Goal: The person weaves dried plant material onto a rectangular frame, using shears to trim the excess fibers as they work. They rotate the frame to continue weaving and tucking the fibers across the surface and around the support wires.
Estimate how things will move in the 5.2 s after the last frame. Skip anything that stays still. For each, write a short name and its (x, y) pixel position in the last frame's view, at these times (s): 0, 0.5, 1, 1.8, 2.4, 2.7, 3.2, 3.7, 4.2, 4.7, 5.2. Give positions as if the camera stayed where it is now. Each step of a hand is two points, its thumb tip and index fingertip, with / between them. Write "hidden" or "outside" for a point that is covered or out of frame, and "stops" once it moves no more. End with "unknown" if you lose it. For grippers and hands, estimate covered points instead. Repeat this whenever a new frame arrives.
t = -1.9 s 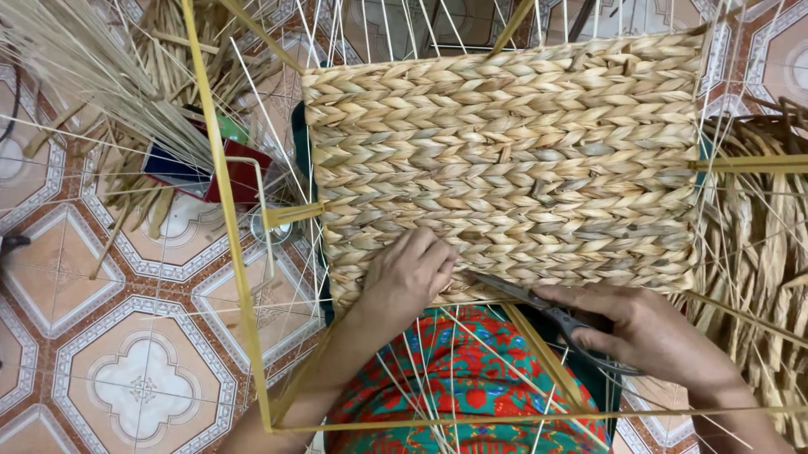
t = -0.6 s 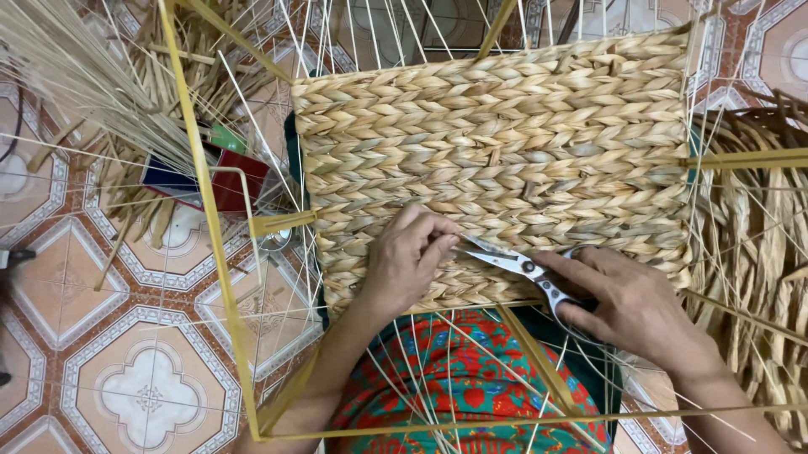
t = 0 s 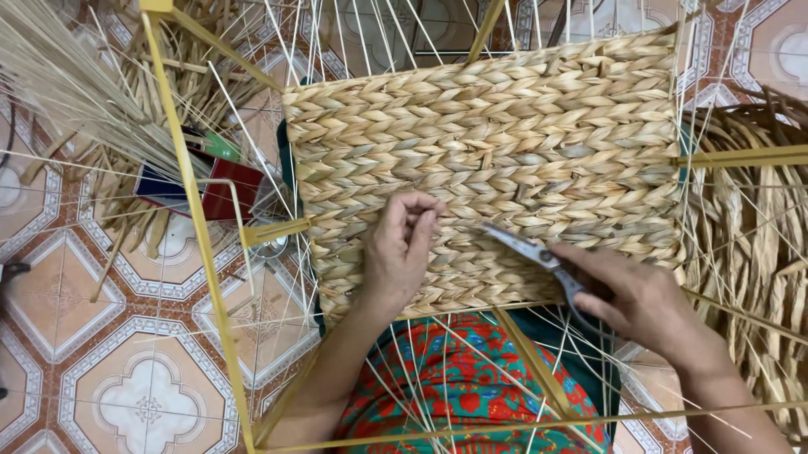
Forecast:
yellow basket frame with woven base: (487, 174) (494, 173) (490, 174) (495, 179) (487, 172) (503, 171) (503, 171) (501, 167) (509, 166) (500, 162) (516, 175)
metal shears with dark handles: (550, 260) (586, 290) (563, 292) (627, 287) (681, 299) (685, 298) (683, 298) (681, 295) (683, 296) (662, 284) (677, 346)
left hand: (433, 212)/(433, 203) (485, 258)/(478, 249) (479, 254)/(473, 249) (510, 220)/(508, 211) (644, 222)/(640, 210) (593, 168)/(584, 169) (673, 220)/(683, 211) (684, 210)/(675, 209) (682, 216)/(669, 212) (682, 217)/(663, 216) (554, 275)/(553, 268)
right hand: (571, 303)/(555, 245) (602, 332)/(588, 270) (581, 326)/(554, 267) (633, 336)/(630, 277) (662, 339)/(708, 298) (668, 339)/(714, 299) (665, 347)/(704, 302) (664, 337)/(706, 297) (661, 334)/(708, 298) (649, 319)/(685, 273) (660, 380)/(700, 351)

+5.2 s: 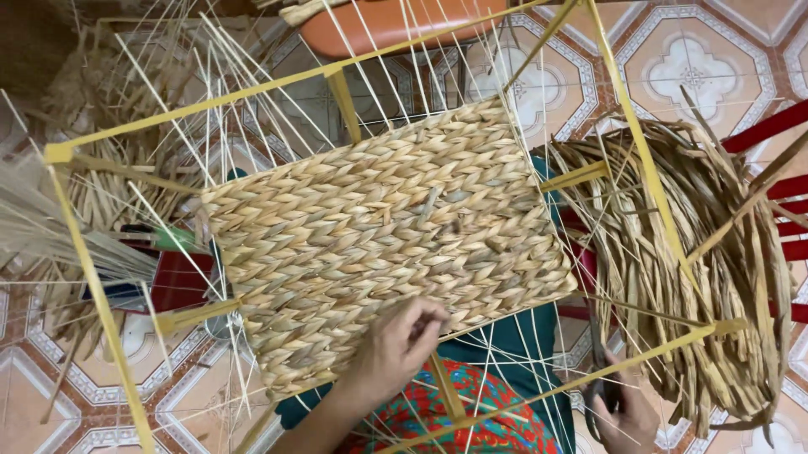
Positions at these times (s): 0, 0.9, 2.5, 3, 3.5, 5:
yellow basket frame with woven base: (389, 242) (348, 239) (190, 105) (293, 195) (346, 141) (284, 153)
metal shears with dark handles: (598, 359) (799, 408) hidden hidden (780, 347) outside
left hand: (438, 323)/(438, 316) (24, 437)/(26, 307) unknown
right hand: (594, 397)/(616, 360) (727, 353)/(768, 296) unknown

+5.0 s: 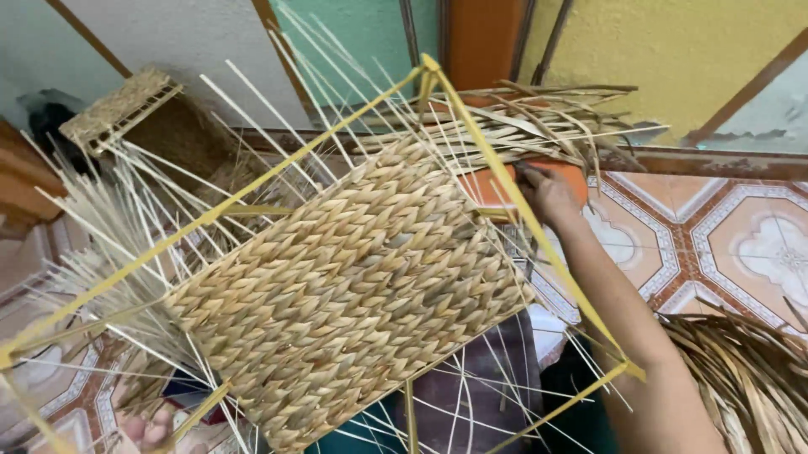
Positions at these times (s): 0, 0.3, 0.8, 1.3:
yellow basket frame with woven base: (347, 290) (310, 319) (159, 393) (100, 421)
metal shears with dark handles: (523, 179) (475, 186) stops
left hand: (152, 431)/(154, 411) outside outside outside
right hand: (526, 186)/(526, 166) (625, 239)/(617, 224) outside (164, 411)/(183, 327)

